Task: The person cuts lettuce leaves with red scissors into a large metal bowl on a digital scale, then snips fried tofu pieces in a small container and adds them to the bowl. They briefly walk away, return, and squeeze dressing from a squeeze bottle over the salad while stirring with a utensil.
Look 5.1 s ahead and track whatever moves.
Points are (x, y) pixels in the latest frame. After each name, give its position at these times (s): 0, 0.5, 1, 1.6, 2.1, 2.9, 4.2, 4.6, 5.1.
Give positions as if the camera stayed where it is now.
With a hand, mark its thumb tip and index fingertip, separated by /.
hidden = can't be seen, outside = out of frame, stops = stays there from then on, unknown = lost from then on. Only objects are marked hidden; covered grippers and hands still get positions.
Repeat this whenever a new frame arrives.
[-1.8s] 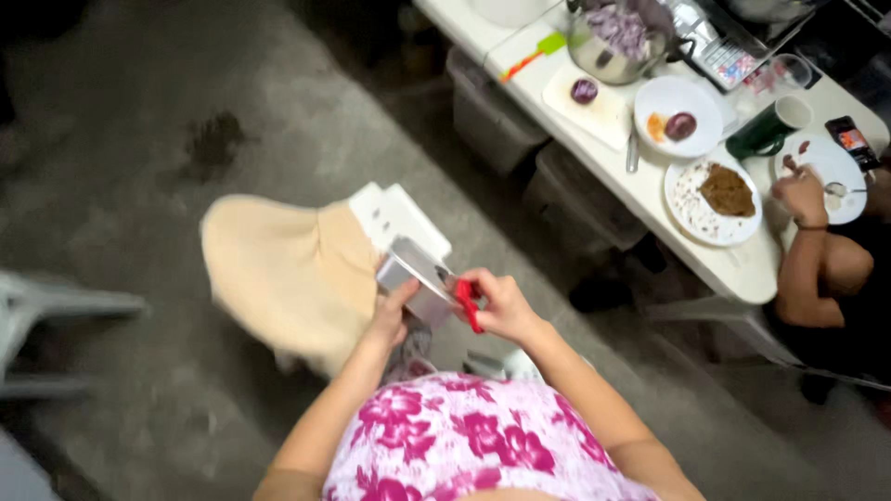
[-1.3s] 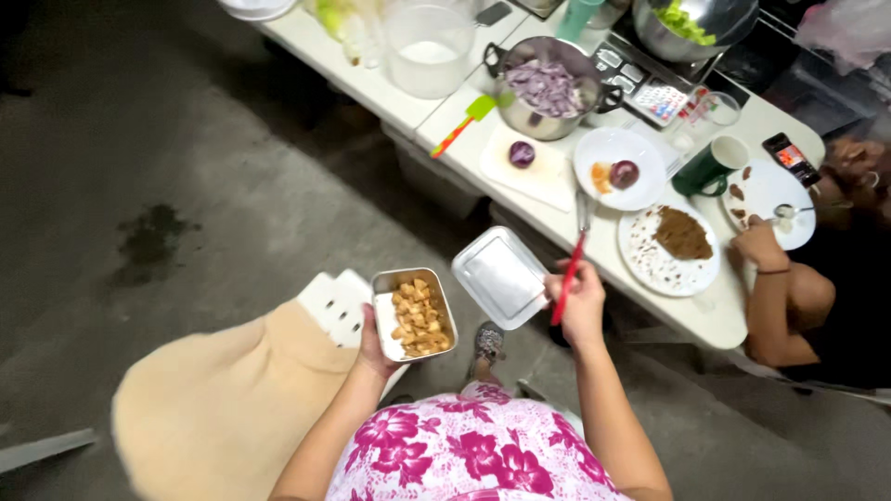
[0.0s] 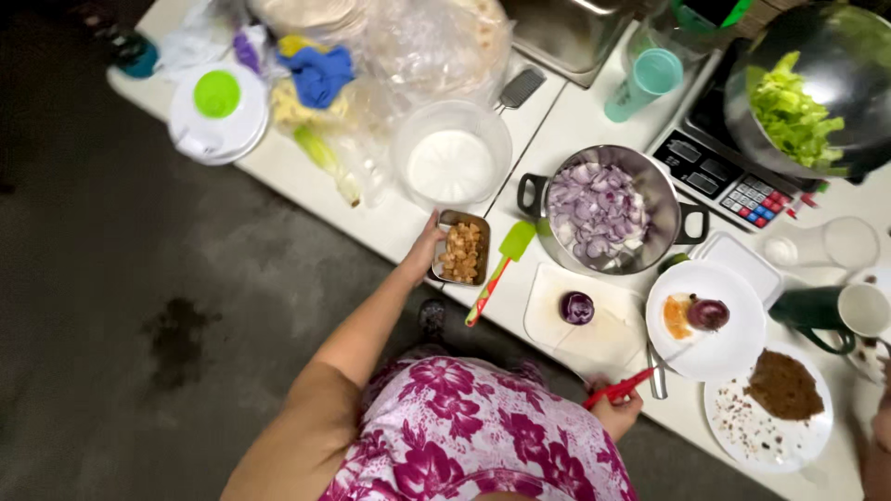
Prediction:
small metal container of fried tofu: (461, 248) (456, 254) (465, 247) (465, 239) (467, 244) (478, 236) (644, 173) (611, 155) (558, 155)
red-handled scissors: (629, 383) (613, 357) (607, 366) (618, 386) (501, 313) (510, 278) (728, 235) (824, 130) (788, 116)
left hand: (447, 231)/(435, 205) (440, 230)/(440, 223) (451, 216)/(449, 213) (447, 232)/(433, 219) (437, 249)/(433, 241) (445, 235)/(434, 231) (601, 184)/(582, 174) (572, 165)/(557, 156) (522, 170)/(509, 162)
right hand: (603, 372)/(630, 373) (591, 366)/(616, 370) (585, 371)/(608, 375) (584, 389)/(610, 389) (490, 344)/(526, 322) (509, 310)/(529, 289) (723, 256)/(720, 233) (796, 156)/(808, 160) (788, 150)/(831, 126)

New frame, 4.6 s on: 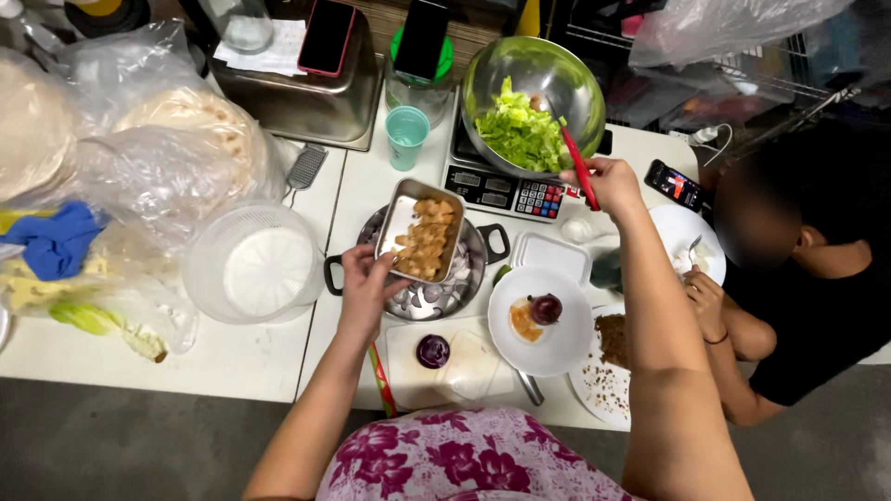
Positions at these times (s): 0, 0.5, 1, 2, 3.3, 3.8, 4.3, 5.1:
small metal container of fried tofu: (419, 231) (374, 246) (366, 252) (370, 259) (371, 263) (405, 253) (419, 252) (374, 280)
red-handled scissors: (572, 150) (548, 141) (532, 139) (534, 134) (577, 139) (487, 264) (465, 253) (476, 301)
left hand: (387, 255)/(373, 248) (343, 276)/(331, 270) (338, 283)/(326, 280) (344, 293)/(331, 288) (343, 297)/(329, 289) (392, 300)/(359, 260) (407, 298)/(377, 260) (350, 323)/(336, 294)
right hand: (563, 177)/(574, 173) (560, 167)/(580, 140) (560, 139)/(560, 138) (562, 134)/(563, 133) (567, 161)/(599, 134) (510, 301)/(512, 259) (487, 289)/(495, 248) (482, 331)/(484, 291)

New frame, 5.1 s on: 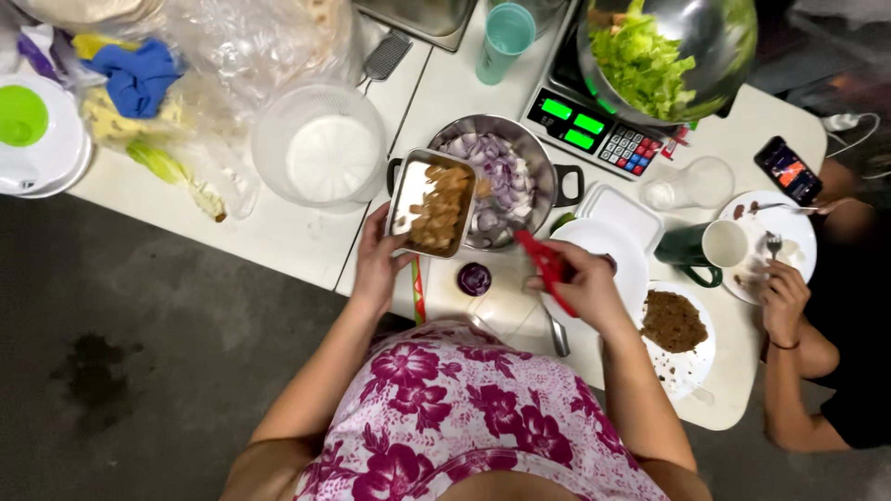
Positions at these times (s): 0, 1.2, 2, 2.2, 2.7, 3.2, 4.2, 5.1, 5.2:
small metal container of fried tofu: (432, 203) (485, 189) (505, 173) (497, 178) (490, 200) stops
red-handled scissors: (530, 250) (547, 238) (539, 255) (536, 259) (519, 259) (513, 259) stops
left hand: (399, 239)/(391, 207) (448, 225)/(442, 182) (473, 218)/(458, 173) (465, 221)/(452, 177) (456, 241)/(451, 194) (448, 237)/(441, 193) stops
right hand: (528, 282)/(541, 243) (547, 276)/(553, 245) (543, 278)/(545, 290) (550, 272)/(531, 292) (526, 258)/(513, 288) (511, 277)/(516, 290) (500, 277)/(510, 282) (505, 298)/(551, 271) (502, 297)/(549, 268)

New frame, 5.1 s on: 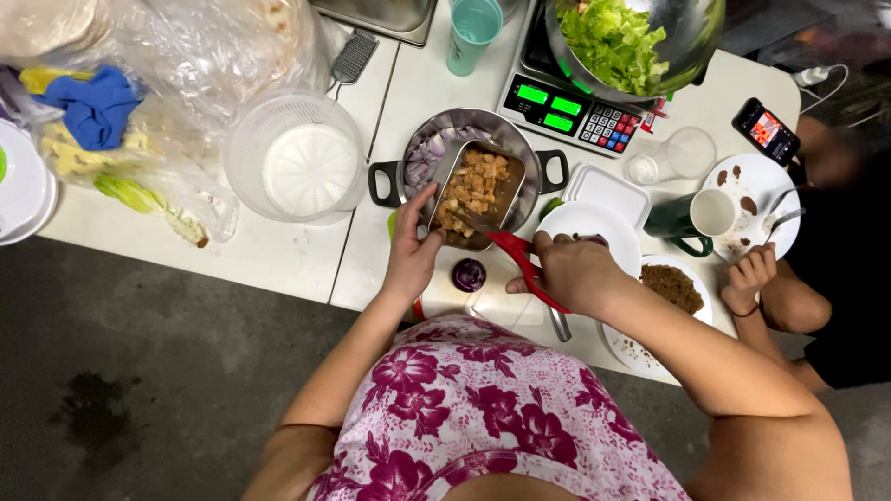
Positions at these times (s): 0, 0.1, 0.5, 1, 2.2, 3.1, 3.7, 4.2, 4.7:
small metal container of fried tofu: (476, 193) (474, 193) (474, 188) (471, 193) (480, 196) (470, 201) (459, 192) stops
red-handled scissors: (507, 245) (503, 243) (494, 245) (485, 241) (494, 253) (525, 251) (496, 236) (500, 233) (487, 227)
left hand: (439, 236)/(434, 187) (439, 235)/(432, 187) (440, 234)/(428, 187) (437, 237)/(426, 191) (442, 241)/(435, 190) (432, 244)/(427, 195) (454, 247)/(427, 200) (469, 248)/(437, 213) (471, 248)/(440, 213)
right hand: (506, 287)/(549, 253) (502, 287)/(546, 251) (494, 291)/(535, 255) (482, 293)/(525, 254) (498, 305)/(529, 254) (519, 281)/(540, 266) (503, 274)/(542, 243) (522, 228)/(490, 266) (513, 225)/(473, 256)

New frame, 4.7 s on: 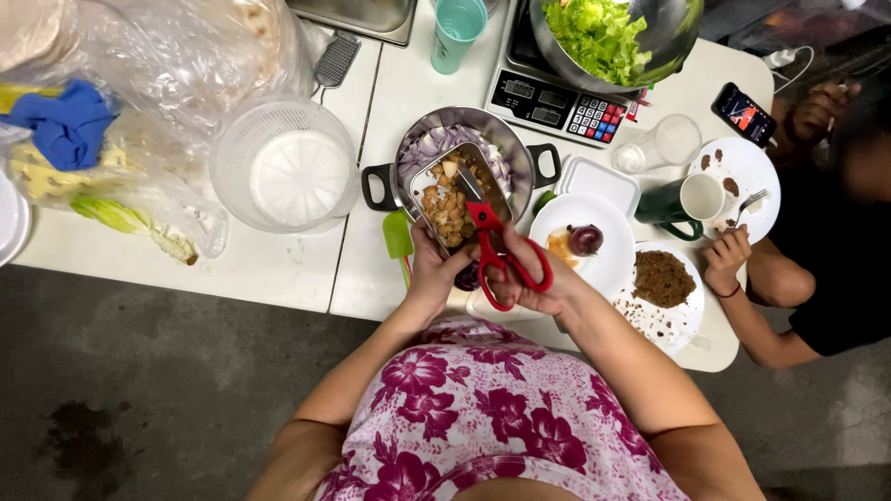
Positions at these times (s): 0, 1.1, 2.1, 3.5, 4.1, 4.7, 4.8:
small metal container of fried tofu: (459, 198) (458, 204) (451, 195) (498, 175) (504, 166) outside outside
red-handled scissors: (489, 227) (490, 235) (515, 252) (554, 213) (548, 190) (679, 79) (676, 61)
left hand: (473, 249)/(439, 215) (471, 255)/(437, 218) (459, 248)/(424, 206) (443, 162)/(461, 150) (454, 159)/(467, 142) outside outside
right hand: (515, 223)/(477, 257) (529, 226)/(470, 264) (540, 242)/(499, 283) (570, 263)/(591, 219) (571, 229)/(585, 200) (664, 128)/(686, 99) (664, 103)/(692, 73)

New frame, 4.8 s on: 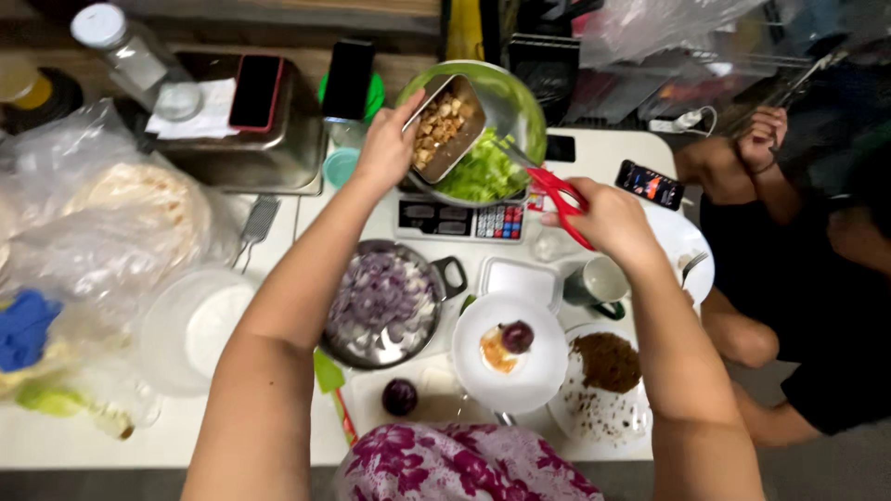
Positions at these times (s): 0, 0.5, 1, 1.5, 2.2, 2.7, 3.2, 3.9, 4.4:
small metal container of fried tofu: (443, 128) (457, 106) (465, 103) (467, 100) (438, 84) (456, 95) (451, 106) (468, 96) (476, 80)
red-handled scissors: (544, 182) (510, 128) (503, 123) (505, 125) (540, 154) (504, 164) (503, 139) (510, 134) (501, 136)
left hand: (415, 126)/(419, 92) (440, 90)/(453, 61) (445, 96)/(465, 65) (443, 95)/(465, 62) (404, 64)/(403, 48) (432, 86)/(429, 54) (430, 103)/(437, 68) (441, 96)/(452, 60) (451, 91)/(465, 50)
right hand: (542, 222)/(566, 187) (508, 159)/(545, 140) (506, 158)/(540, 134) (504, 156)/(535, 135) (540, 185)/(574, 153) (507, 182)/(515, 164) (510, 162)/(524, 146) (513, 153)/(522, 142) (513, 161)/(522, 140)

